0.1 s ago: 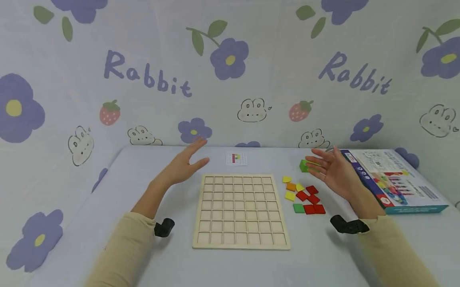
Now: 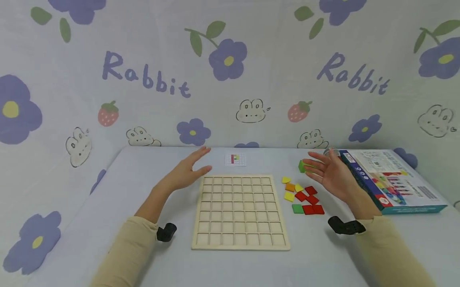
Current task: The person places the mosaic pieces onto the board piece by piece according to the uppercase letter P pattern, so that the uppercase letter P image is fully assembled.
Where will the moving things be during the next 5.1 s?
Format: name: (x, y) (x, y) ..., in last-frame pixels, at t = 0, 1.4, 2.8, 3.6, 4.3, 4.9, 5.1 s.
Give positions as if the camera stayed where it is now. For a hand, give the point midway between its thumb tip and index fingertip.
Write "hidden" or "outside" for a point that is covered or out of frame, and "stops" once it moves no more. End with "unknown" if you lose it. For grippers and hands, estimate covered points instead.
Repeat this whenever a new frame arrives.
yellow mosaic tile: (299, 188) (299, 189) (304, 175) (271, 170) (250, 185) stops
left hand: (216, 157) (219, 185) stops
right hand: (314, 151) (295, 180) (299, 174) (271, 166) (253, 179) stops

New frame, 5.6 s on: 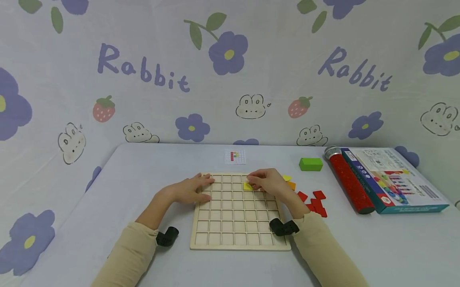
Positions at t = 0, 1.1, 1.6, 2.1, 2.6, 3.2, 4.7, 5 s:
orange square tile: (292, 186) (292, 186) (292, 186) (292, 186) (291, 186) (289, 185) (274, 179) (265, 179)
right hand: (250, 174) (266, 158) (282, 159) (286, 174) (287, 180) (286, 180) (273, 174) (265, 173)

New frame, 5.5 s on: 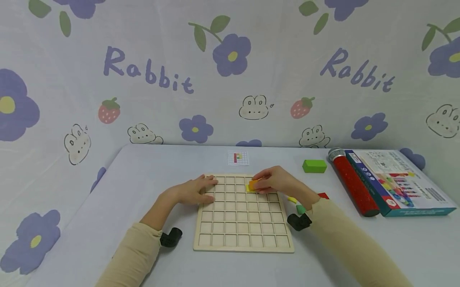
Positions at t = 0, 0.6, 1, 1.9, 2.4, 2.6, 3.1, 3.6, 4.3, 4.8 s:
orange square tile: (253, 185) (244, 186) (241, 186) stops
right hand: (255, 179) (246, 179) (243, 180) (244, 175) (250, 173) (258, 170) (282, 166) (302, 167) (313, 183) (316, 190)

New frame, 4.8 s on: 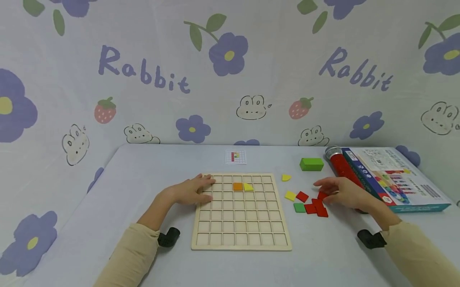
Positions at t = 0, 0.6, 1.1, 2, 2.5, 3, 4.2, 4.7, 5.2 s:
red square tile: (323, 196) (326, 195) (314, 185) (277, 180) (262, 183) (246, 183) (230, 186) stops
right hand: (314, 188) (315, 189) (308, 179) (277, 175) (262, 177) (249, 177) (233, 179) (233, 179) (234, 175)

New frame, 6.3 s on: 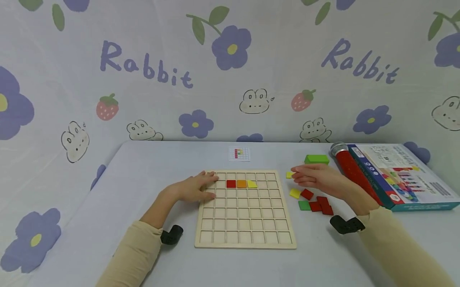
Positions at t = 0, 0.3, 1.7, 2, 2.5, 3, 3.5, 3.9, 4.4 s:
red square tile: (322, 201) (322, 201) (328, 197) (328, 197) (328, 190) (315, 190) (291, 190) (271, 190) (253, 189)
right hand: (293, 168) (304, 173) (317, 189) (318, 189) (318, 185) (310, 184) (289, 183) (270, 183) (255, 183)

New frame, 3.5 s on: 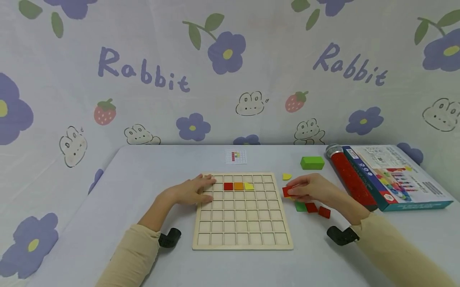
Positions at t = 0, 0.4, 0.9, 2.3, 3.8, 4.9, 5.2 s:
red square tile: (287, 191) (267, 192) (250, 191) (229, 194) stops
right hand: (286, 184) (267, 185) (251, 184) (233, 187) (298, 176) (315, 200) (314, 201)

